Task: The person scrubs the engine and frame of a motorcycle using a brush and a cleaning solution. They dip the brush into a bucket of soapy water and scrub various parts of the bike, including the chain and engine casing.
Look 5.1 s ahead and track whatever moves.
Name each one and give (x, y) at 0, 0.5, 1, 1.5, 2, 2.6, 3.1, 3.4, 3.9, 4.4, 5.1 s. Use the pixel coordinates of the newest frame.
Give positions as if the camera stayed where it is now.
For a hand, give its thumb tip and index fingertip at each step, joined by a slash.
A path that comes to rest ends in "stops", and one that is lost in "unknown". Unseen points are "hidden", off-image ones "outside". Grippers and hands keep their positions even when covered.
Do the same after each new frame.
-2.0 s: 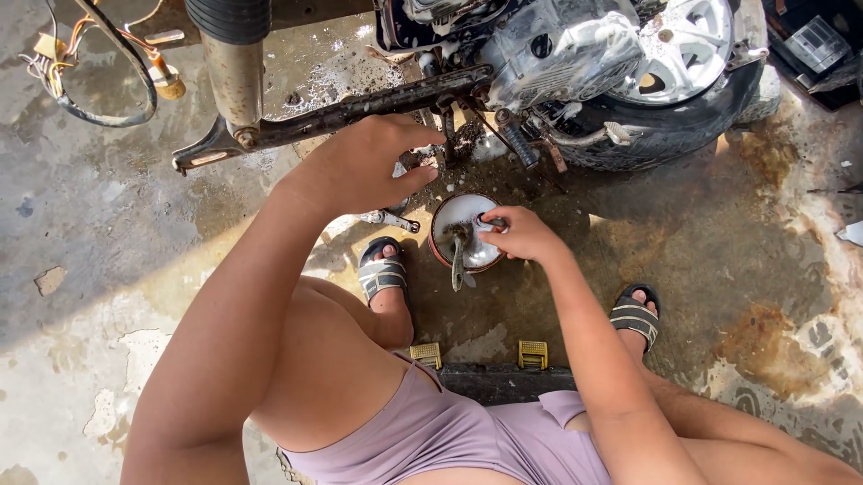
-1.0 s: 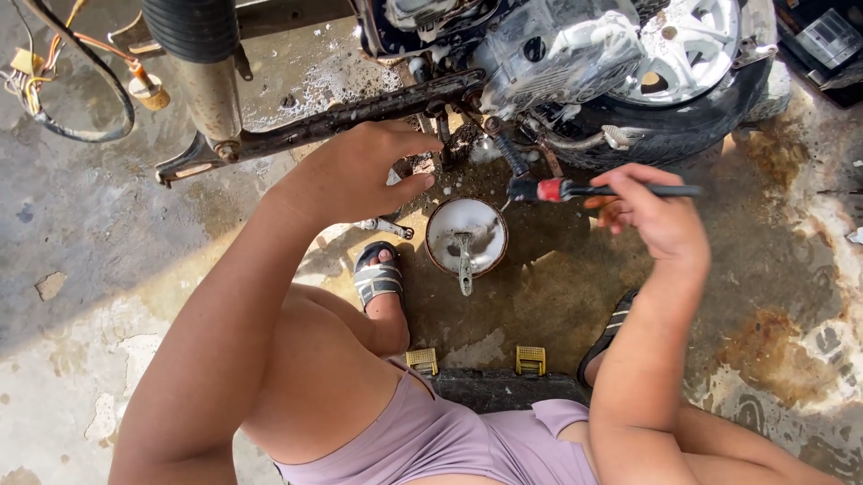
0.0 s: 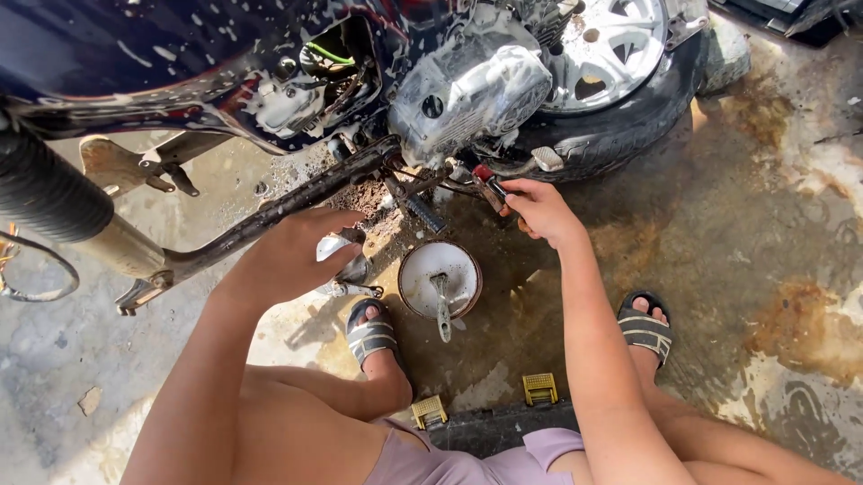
black detailing brush with red collar: (492, 185) (500, 179) (509, 170) (512, 176) (492, 182) (495, 178) (509, 158) (513, 161) (515, 170) (503, 173) (503, 170)
left hand: (351, 246)/(364, 219) (359, 237)/(373, 209) (369, 237)/(385, 208) (374, 239)/(388, 211) (365, 237)/(378, 206) (366, 237)/(377, 204) (354, 239)/(368, 206) (371, 232)/(382, 199) (390, 224)/(400, 194) (385, 231)/(393, 198) (380, 232)/(391, 199)
right hand: (509, 196)/(502, 186) (517, 196)/(512, 180) (519, 190)/(518, 172) (520, 192)/(519, 176) (507, 191)/(503, 179) (513, 192)/(509, 178) (527, 174)/(522, 158) (523, 177)/(521, 163) (526, 184)/(525, 171) (516, 188)/(515, 177) (515, 187)/(514, 176)

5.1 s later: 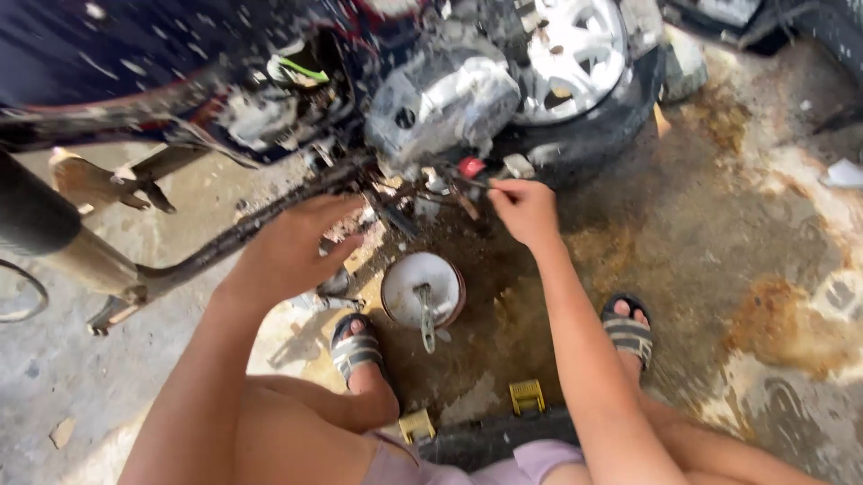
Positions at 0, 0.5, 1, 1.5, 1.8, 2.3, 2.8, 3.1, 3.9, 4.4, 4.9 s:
black detailing brush with red collar: (481, 178) (493, 177) (486, 178) (483, 178) (486, 171) (482, 163) (484, 162) (485, 167) (487, 174) (490, 177) (465, 185)
left hand: (358, 237)/(369, 204) (359, 240)/(366, 207) (354, 239)/(363, 203) (349, 234)/(360, 202) (347, 238)/(357, 205) (346, 260)/(366, 225) (316, 249)/(334, 212) (324, 248)/(339, 212) (341, 247)/(361, 212) (348, 243)/(355, 207) (374, 225)/(385, 192)
right hand: (494, 194)/(492, 183) (504, 195)/(502, 182) (497, 194)/(497, 182) (493, 193)/(492, 186) (499, 185)/(499, 195) (488, 168)/(489, 177) (493, 171)/(492, 184) (493, 170)/(491, 183) (498, 180)/(498, 188) (493, 192)/(496, 186) (474, 196)/(475, 187)

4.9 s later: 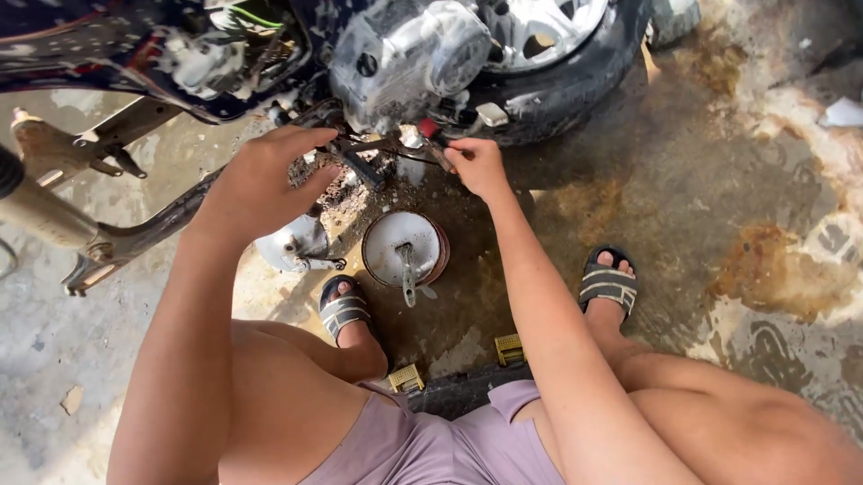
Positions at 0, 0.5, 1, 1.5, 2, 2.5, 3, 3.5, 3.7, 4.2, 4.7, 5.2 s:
black detailing brush with red collar: (440, 139) (441, 134) (459, 125) (445, 137) (442, 136) (467, 125) (442, 139) (448, 127) (442, 132) (450, 129) (440, 135) (481, 182)
right hand: (449, 149)/(451, 141) (453, 144)/(454, 141) (467, 140)/(468, 138) (458, 149)/(459, 144) (452, 148)/(452, 149) (472, 137)/(472, 145) (453, 153)/(451, 155) (458, 143)/(457, 146) (453, 144)/(454, 149) (456, 147)/(457, 148) (450, 147)/(453, 156) (491, 185)/(495, 193)

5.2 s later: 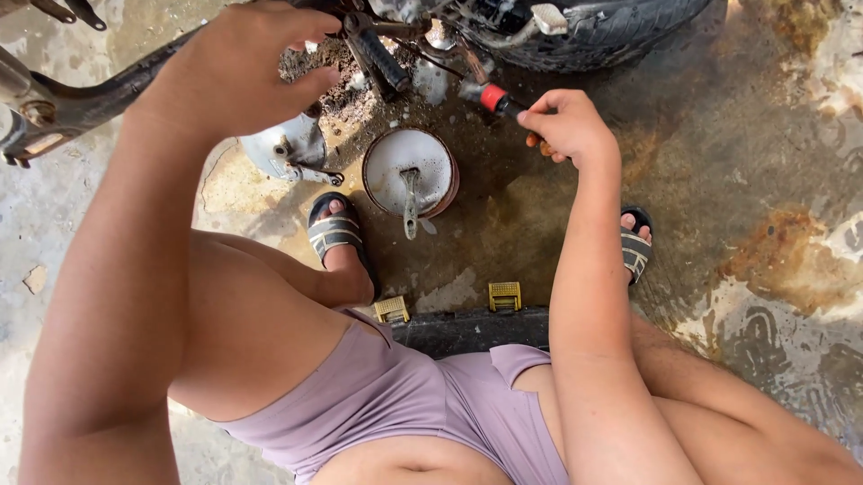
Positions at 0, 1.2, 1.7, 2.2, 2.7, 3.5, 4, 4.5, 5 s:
black detailing brush with red collar: (511, 108) (488, 141) (557, 31) outside outside outside outside outside outside
left hand: (328, 75)/(336, 25) (300, 96)/(303, 43) (277, 77)/(290, 24) (237, 76)/(256, 23) (247, 86)/(267, 36) (225, 61)/(233, 11) (237, 54)/(247, 9) (238, 56)/(243, 5) (219, 50)/(227, 1)
right hand: (522, 114)/(524, 125) (508, 145)/(507, 148) (582, 57)/(571, 36) outside outside outside outside outside outside

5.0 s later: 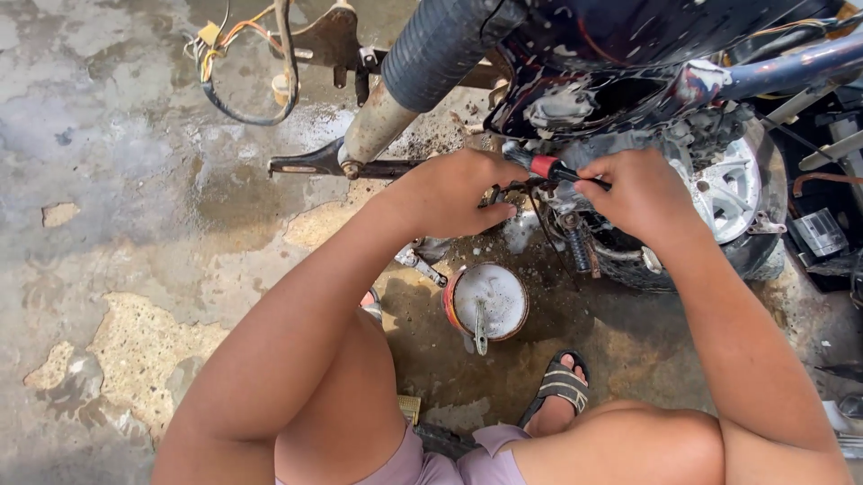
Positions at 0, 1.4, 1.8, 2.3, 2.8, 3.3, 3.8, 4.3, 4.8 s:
black detailing brush with red collar: (560, 171) (568, 170) (537, 184) (564, 155) stops
left hand: (509, 205)/(524, 178) (502, 197)/(510, 175) (499, 203)/(513, 174) (500, 186)/(518, 161) (483, 184)/(497, 165) (480, 186)/(495, 164) (484, 189)/(499, 169) (488, 194)/(497, 174) (481, 181)/(489, 162)
right hand: (589, 194)/(585, 185) (583, 201)/(580, 184) (524, 259)/(514, 217) (558, 155)/(561, 153) (565, 143)/(563, 172) (569, 137)/(568, 167) (566, 143)/(560, 169) (564, 149)/(560, 175) (564, 141)/(567, 177)

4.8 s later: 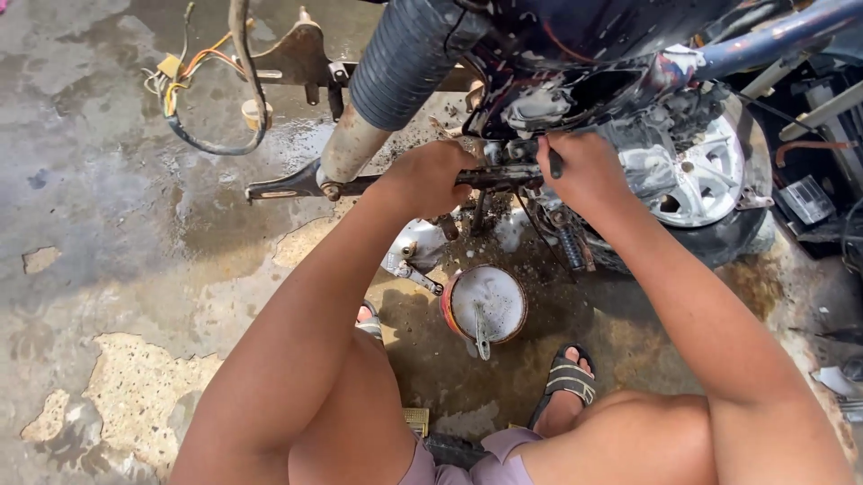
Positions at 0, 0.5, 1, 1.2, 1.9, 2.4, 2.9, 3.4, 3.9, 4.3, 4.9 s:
black detailing brush with red collar: (550, 152) (539, 153) (554, 157) (561, 155) (559, 152) (574, 146) (573, 146) (562, 146) (558, 157) (563, 154) (573, 138)
right hand: (545, 137)/(552, 172) (537, 138)/(540, 169) (549, 141)/(541, 160) (562, 143)/(554, 156) (556, 139)/(552, 161) (574, 135)/(571, 165) (566, 130)/(576, 166) (563, 139)/(549, 149) (552, 145)/(543, 158) (560, 143)/(556, 168) (571, 124)/(563, 143)

